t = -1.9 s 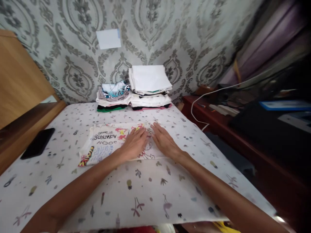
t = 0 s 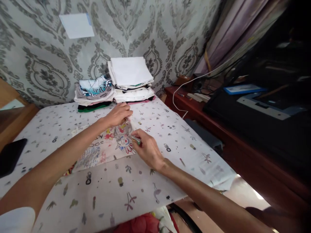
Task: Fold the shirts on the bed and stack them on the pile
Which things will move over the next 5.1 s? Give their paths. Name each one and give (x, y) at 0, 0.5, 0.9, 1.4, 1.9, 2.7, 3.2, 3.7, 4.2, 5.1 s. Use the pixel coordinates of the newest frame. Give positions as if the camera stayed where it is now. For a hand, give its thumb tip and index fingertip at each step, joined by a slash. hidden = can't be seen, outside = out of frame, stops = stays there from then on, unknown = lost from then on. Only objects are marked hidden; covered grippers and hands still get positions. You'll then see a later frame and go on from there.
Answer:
white shirt with colorful print: (104, 145) (102, 146) (100, 146) (100, 145) (102, 145) (76, 145) (72, 146) (71, 147) (78, 148) (68, 151)
left hand: (127, 116)/(128, 119) (110, 123)/(114, 124) (109, 123)/(111, 124) (121, 128)/(122, 121) (117, 123)/(119, 118) (91, 119)/(92, 115) (79, 124)/(81, 124) (77, 127)/(80, 123) (102, 127)/(106, 120) (54, 173)/(66, 172)
right hand: (135, 141)/(131, 136) (120, 151)/(116, 152) (118, 151)/(114, 152) (107, 161)/(107, 145) (130, 147)/(132, 141) (89, 154)/(88, 154) (75, 165)/(69, 166) (63, 172)/(61, 171) (63, 194)/(61, 171) (94, 158)/(91, 156)

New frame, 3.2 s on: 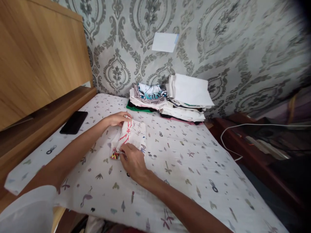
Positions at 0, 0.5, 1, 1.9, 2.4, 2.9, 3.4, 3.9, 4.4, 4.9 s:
white shirt with colorful print: (129, 137) (131, 138) (132, 140) (131, 141) (129, 144) (142, 136) (155, 87) (153, 90) stops
left hand: (133, 119)/(131, 119) (129, 121)/(132, 118) (147, 129)/(151, 125) (110, 153)/(116, 156) (132, 125)/(133, 122) (132, 121)/(133, 119) (146, 86)/(142, 82) (131, 129)/(134, 125) (81, 128)/(67, 121) (78, 124)/(67, 122)
right hand: (124, 153)/(119, 152) (119, 156)/(115, 153) (113, 174)/(112, 153) (142, 157)/(138, 153) (136, 152)/(143, 159) (160, 140)/(158, 139) (165, 76)/(163, 73) (145, 93)/(145, 88) (135, 107)/(131, 104) (125, 145)/(122, 146)

